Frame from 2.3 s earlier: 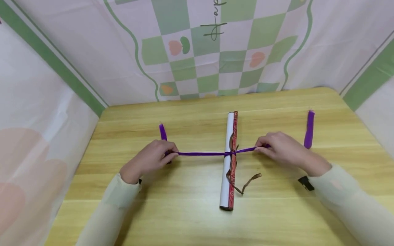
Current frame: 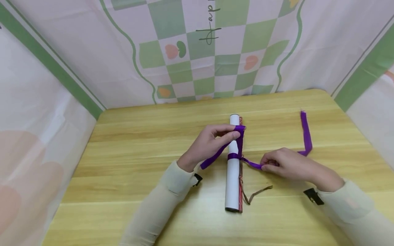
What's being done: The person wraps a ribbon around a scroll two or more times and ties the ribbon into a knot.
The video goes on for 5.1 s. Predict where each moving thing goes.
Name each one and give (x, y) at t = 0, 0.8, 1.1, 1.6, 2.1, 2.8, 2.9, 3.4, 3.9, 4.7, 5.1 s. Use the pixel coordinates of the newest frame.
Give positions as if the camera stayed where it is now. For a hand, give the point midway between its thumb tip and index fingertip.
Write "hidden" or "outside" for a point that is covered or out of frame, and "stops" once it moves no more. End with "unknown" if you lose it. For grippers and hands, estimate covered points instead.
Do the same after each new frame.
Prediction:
purple ribbon: (236, 156) (238, 155) (238, 155) (237, 154) (237, 155) (235, 154) (234, 154) (234, 152) (240, 137) (240, 138) (237, 146)
right hand: (268, 169) (266, 169) (267, 165) (314, 142) (307, 136) (229, 115) (233, 113) (264, 146) (227, 172) (217, 161) (208, 175)

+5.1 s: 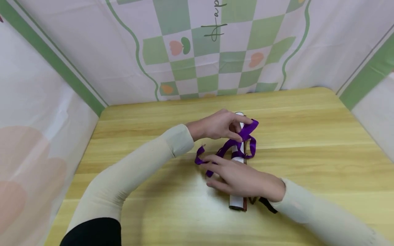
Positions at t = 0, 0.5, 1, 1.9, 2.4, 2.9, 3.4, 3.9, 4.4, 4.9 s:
purple ribbon: (241, 145) (238, 152) (239, 155) (241, 157) stops
left hand: (256, 132) (251, 133) (249, 133) (248, 136) stops
right hand: (212, 174) (251, 179) (274, 171) (297, 154) (256, 171) (253, 191) (295, 190) (263, 182) (262, 166) (258, 155)

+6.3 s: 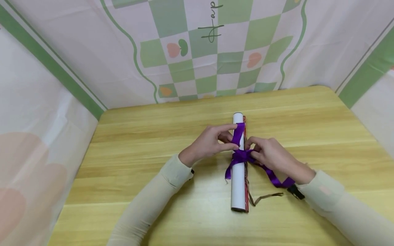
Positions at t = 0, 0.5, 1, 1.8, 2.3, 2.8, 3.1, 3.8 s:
purple ribbon: (242, 156) (242, 155) (243, 153) (241, 154) (238, 154) (232, 152) stops
white scroll with red trim: (239, 163) (239, 163) (239, 163) (238, 163) (234, 162) (228, 161) stops
left hand: (247, 138) (247, 138) (239, 138) (228, 143) (218, 145) (209, 148) (208, 145) (212, 144)
right hand: (257, 151) (257, 151) (264, 148) (270, 147) (277, 148) (277, 149) (280, 151) (285, 150)

